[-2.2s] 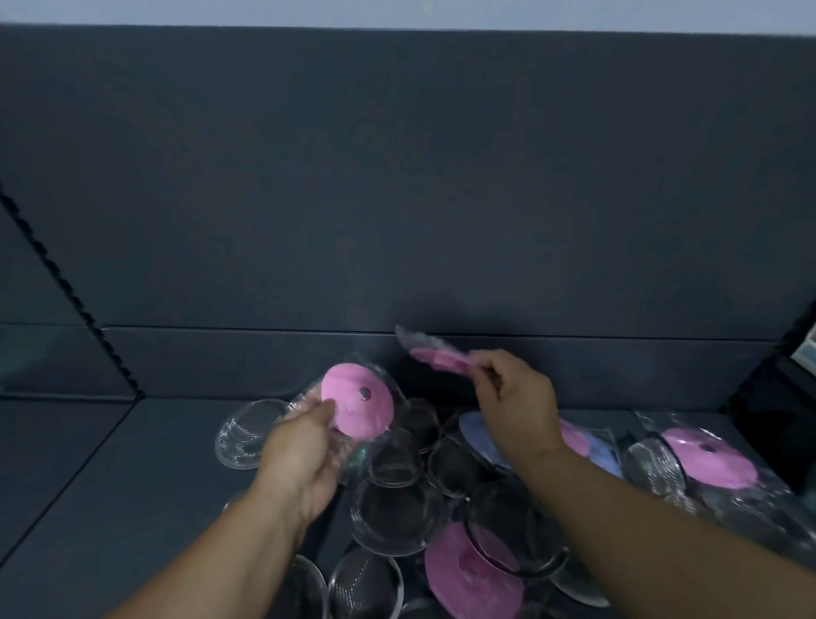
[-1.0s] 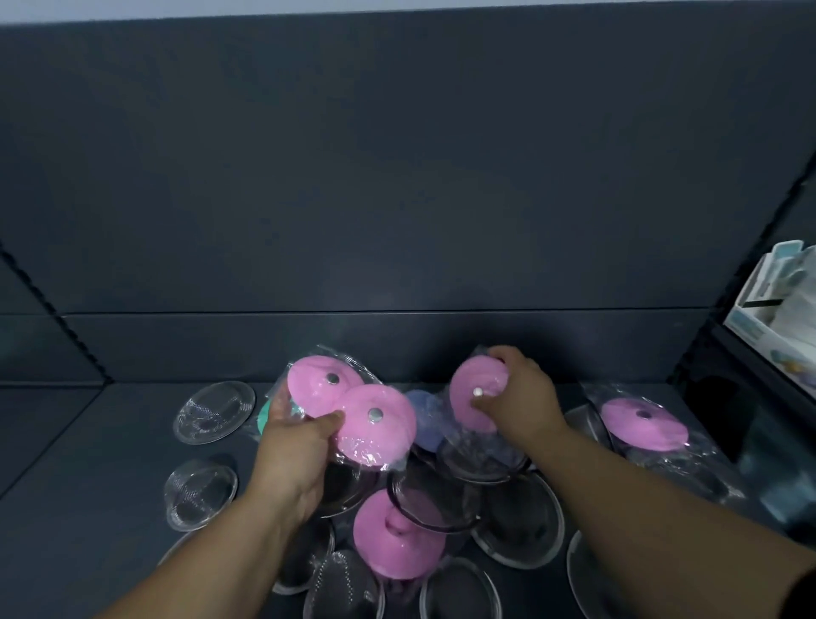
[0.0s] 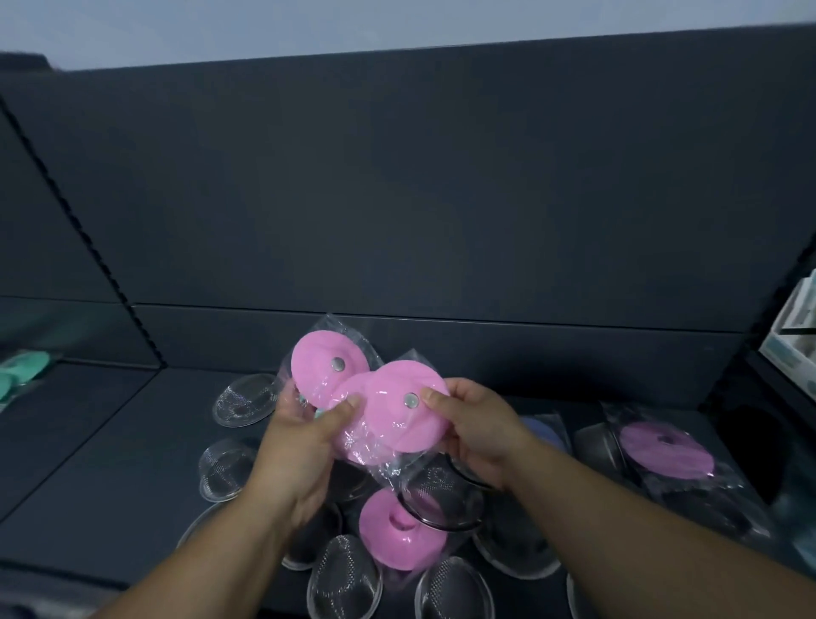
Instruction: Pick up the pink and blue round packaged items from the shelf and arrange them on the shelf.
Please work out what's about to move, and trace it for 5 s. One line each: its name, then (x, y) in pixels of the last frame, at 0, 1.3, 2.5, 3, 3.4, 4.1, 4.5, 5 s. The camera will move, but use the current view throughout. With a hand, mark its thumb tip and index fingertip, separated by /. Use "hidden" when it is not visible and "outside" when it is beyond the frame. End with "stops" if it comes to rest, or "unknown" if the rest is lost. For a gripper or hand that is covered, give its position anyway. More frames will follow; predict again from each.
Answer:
pink round packaged lid: (329, 368) (227, 389) outside outside outside outside outside outside
pink round packaged lid: (356, 419) (262, 428) outside outside outside outside outside outside
pink round packaged lid: (407, 405) (308, 403) outside outside outside outside outside outside
blue round packaged lid: hidden (397, 351) outside outside outside outside outside outside
left hand: (362, 397)/(345, 368) (254, 425)/(229, 387) outside outside outside outside outside outside
right hand: (417, 393)/(419, 398) (409, 335)/(411, 332) outside outside outside outside outside outside

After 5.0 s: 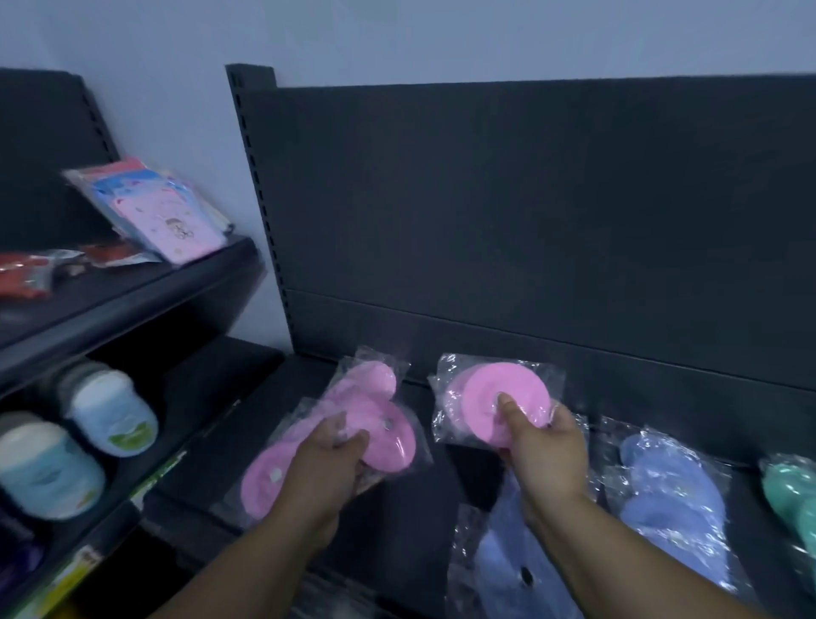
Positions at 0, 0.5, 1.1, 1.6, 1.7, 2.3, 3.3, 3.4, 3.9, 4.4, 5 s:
pink round packaged lid: (381, 434) (436, 420) (442, 418) hidden hidden hidden (441, 408) stops
pink round packaged lid: (462, 401) (485, 416) (477, 419) (418, 411) (426, 420) (420, 403) (432, 432) (431, 432) (435, 437) stops
pink round packaged lid: (505, 403) (525, 425) (519, 430) (449, 443) (444, 473) (417, 463) (409, 483) (407, 482) (409, 484) (403, 478) (403, 478)
blue round packaged lid: (522, 570) (522, 570) (522, 570) (522, 570) (522, 570) (522, 570) (522, 570) (522, 570) (522, 570) (518, 588) (541, 604)
left hand: (366, 431)/(360, 408) (426, 384)/(440, 374) (425, 433)/(453, 412) (403, 401)/(406, 381) (397, 404)/(402, 374) (406, 367)/(417, 340) (417, 414)/(423, 395) (417, 425)/(424, 398) (415, 442)/(428, 415) (504, 592)/(503, 513) (517, 607)/(503, 545)
right hand: (498, 394)/(510, 403) (523, 418)/(536, 420) (516, 422)/(528, 422) (457, 433)/(459, 434) (454, 453)/(459, 454) (414, 441)/(417, 435) (432, 454)/(442, 427) (431, 450)/(441, 424) (462, 473)/(475, 442) (541, 579)/(579, 529) (592, 588)/(564, 550)

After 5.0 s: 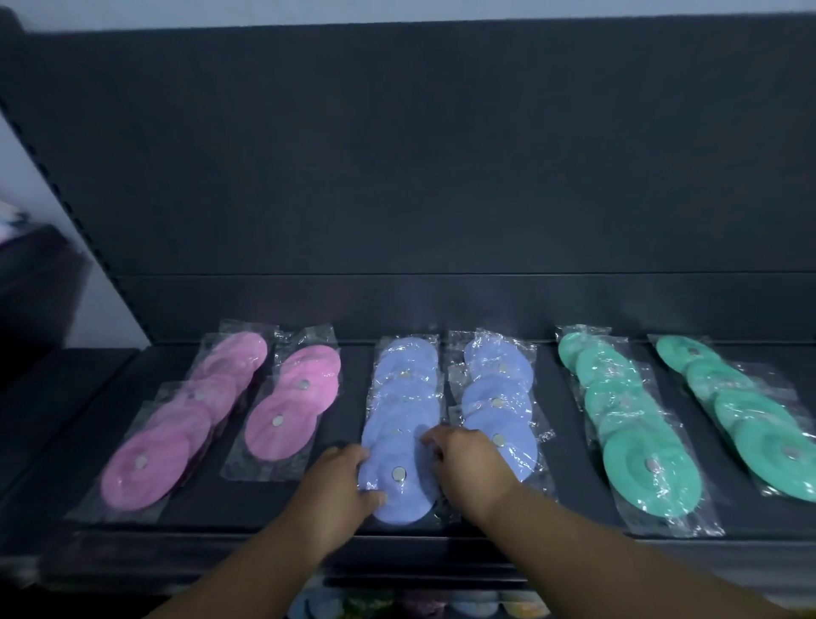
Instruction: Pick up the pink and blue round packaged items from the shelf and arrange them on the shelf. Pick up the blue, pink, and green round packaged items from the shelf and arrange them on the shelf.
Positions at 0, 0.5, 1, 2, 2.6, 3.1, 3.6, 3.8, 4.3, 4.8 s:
blue round packaged lid: (399, 479) (382, 463) stops
left hand: (385, 489)/(373, 450) (508, 474)/(482, 400) outside outside outside outside outside outside outside outside
right hand: (440, 455)/(421, 437) (539, 482)/(560, 440) outside outside outside outside outside outside outside outside

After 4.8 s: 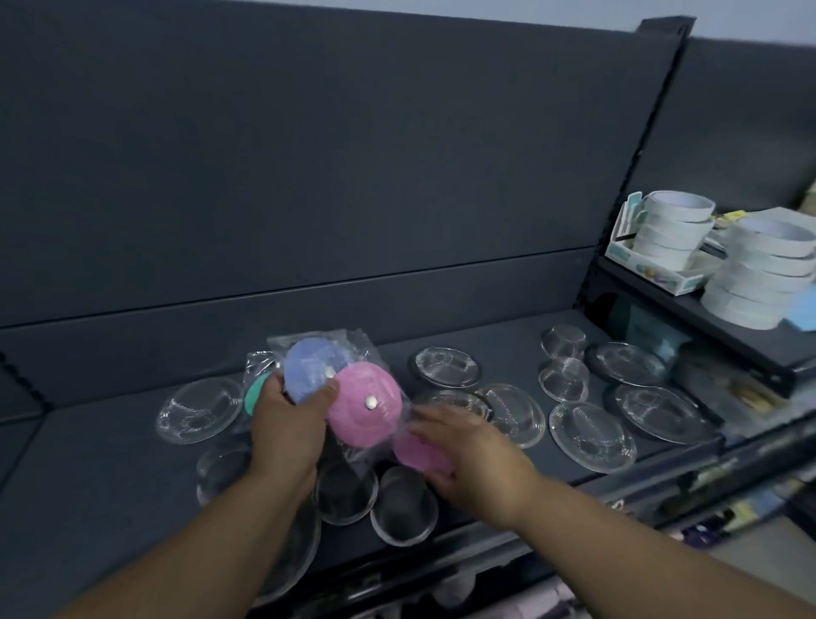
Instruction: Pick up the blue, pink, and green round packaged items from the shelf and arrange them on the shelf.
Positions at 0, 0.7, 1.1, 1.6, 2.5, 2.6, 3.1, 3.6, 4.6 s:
blue round packaged lid: (316, 369) (193, 367) (161, 397) (52, 433) (186, 401) (186, 397) (143, 417) outside hidden
pink round packaged lid: (365, 403) (264, 380) (215, 425) (124, 456) (237, 434) (239, 428) (214, 439) outside hidden
pink round packaged lid: (420, 448) (404, 342) (267, 405) (169, 435) (267, 422) (267, 417) (236, 422) (36, 582) hidden
green round packaged lid: (259, 393) hidden hidden (254, 392) (342, 375) (343, 356) (280, 409) (142, 533) outside
left hand: (335, 379)/(317, 365) (219, 373)/(199, 358) (166, 394)/(175, 385) (96, 438)/(65, 422) (219, 409)/(193, 394) (220, 405)/(192, 388) (185, 421)/(142, 407) outside unknown
right hand: (423, 471)/(403, 423) (418, 339)/(412, 340) (280, 383)/(279, 400) (225, 386)/(223, 361) (324, 380)/(344, 377) (341, 351)/(353, 363) (279, 425)/(266, 405) (46, 602)/(109, 440) outside

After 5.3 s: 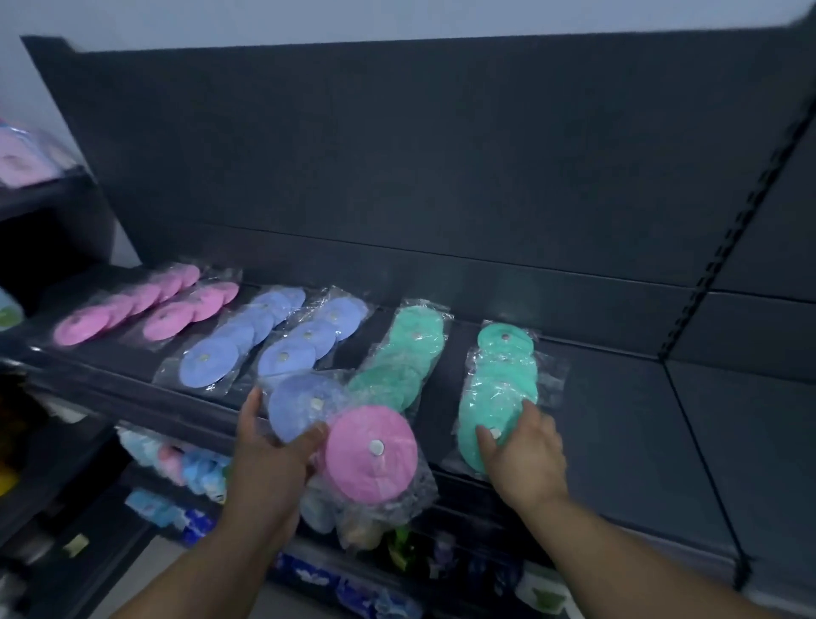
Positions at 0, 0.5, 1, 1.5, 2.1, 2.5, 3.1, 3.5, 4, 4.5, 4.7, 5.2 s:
blue round packaged lid: (307, 407) (228, 402) (103, 438) (244, 376) (291, 386) (302, 381) stops
pink round packaged lid: (356, 458) (259, 465) (127, 465) (303, 322) (283, 315) (139, 321) (50, 287) (113, 335) (142, 346) stops
pink round packaged lid: (372, 453) (279, 461) (167, 458) (324, 321) (301, 316) (166, 323) (134, 331) (161, 320) (160, 315) (146, 311) stops
left hand: (323, 423)/(272, 379) (228, 426)/(191, 375) (83, 438)/(80, 409) (226, 366)/(221, 344) (262, 354)/(270, 347) (145, 314)/(161, 307) (38, 281)/(47, 276) (110, 323)/(120, 297) (146, 341)/(165, 307) (100, 319)/(99, 291) (97, 320)/(104, 288) (109, 278)/(120, 263)
right hand: (483, 422)/(527, 395) (289, 440)/(309, 435) (135, 468)/(178, 452) (314, 318)/(328, 318) (292, 310)/(312, 315) (158, 320)/(168, 326) (139, 334)/(144, 335) (164, 326)/(183, 325) (153, 322)/(171, 315) (98, 313)/(122, 282) (81, 321)/(113, 295) (118, 292)/(166, 267)

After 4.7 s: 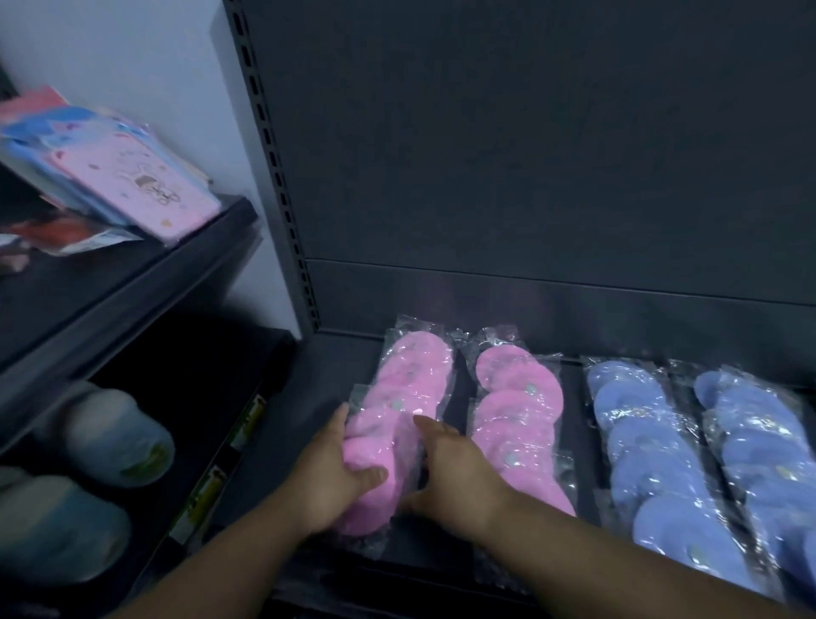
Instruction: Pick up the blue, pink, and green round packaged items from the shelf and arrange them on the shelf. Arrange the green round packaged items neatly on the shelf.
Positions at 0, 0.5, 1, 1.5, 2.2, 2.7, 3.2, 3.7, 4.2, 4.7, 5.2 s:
pink round packaged lid: (528, 389) (528, 389) (528, 389) (528, 389) (528, 389) (528, 389) (528, 389) (528, 389) (519, 377) (513, 374) (516, 380)
pink round packaged lid: (535, 494) (535, 494) (535, 494) (535, 494) (535, 494) (535, 494) (521, 523) stops
row of pink packaged lids: (394, 425) (387, 432) (383, 434) (370, 437) (366, 426) (347, 413) stops
left hand: (386, 470)/(345, 398) (366, 385)/(350, 350) (371, 360)/(361, 331) (360, 354)/(350, 323) (341, 421)/(346, 375) (451, 434)/(439, 383) (505, 476)/(482, 424) (509, 437)/(473, 398) (492, 375)/(496, 365) (492, 357)/(476, 337) (498, 353)/(488, 327)
right hand: (393, 491)/(400, 422) (397, 413)/(442, 353) (403, 379)/(435, 343) (377, 372)/(399, 341) (359, 466)/(391, 423) (518, 468)/(545, 393) (541, 535)/(553, 437) (533, 442)/(555, 391) (541, 391)/(549, 372) (509, 380)/(530, 353) (524, 381)/(540, 357)

